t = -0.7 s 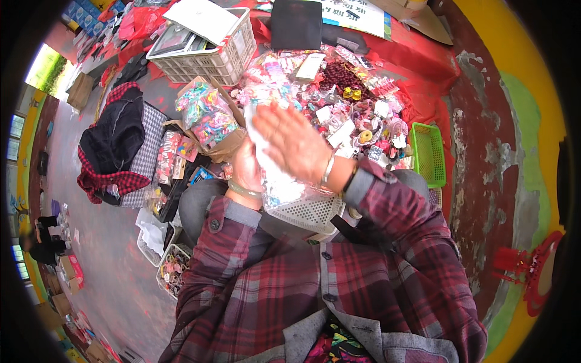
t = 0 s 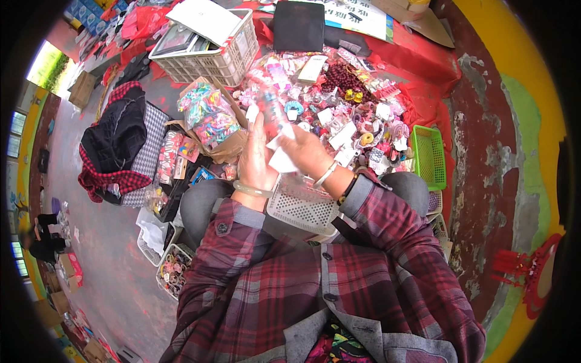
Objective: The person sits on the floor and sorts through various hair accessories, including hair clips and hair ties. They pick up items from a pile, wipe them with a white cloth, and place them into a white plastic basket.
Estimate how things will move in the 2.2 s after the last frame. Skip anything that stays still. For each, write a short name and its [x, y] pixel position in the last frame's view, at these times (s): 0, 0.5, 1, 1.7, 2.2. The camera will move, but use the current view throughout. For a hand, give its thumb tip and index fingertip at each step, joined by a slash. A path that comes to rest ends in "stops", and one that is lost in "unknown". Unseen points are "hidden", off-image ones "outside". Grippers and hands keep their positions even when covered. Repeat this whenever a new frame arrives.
clear packet of colorful hair clips: [273, 123] [271, 144] [278, 143] [286, 156] [284, 156]
white wiping cloth: [282, 156] [305, 150] [266, 154] [272, 123] [270, 128]
left hand: [249, 126]/[263, 113] [244, 122]/[266, 110] [255, 128]/[275, 119] [262, 130]/[272, 116] [260, 129]/[267, 113]
right hand: [279, 138]/[279, 131] [294, 131]/[286, 139] [271, 156]/[264, 124] [271, 114]/[277, 84] [274, 118]/[279, 85]

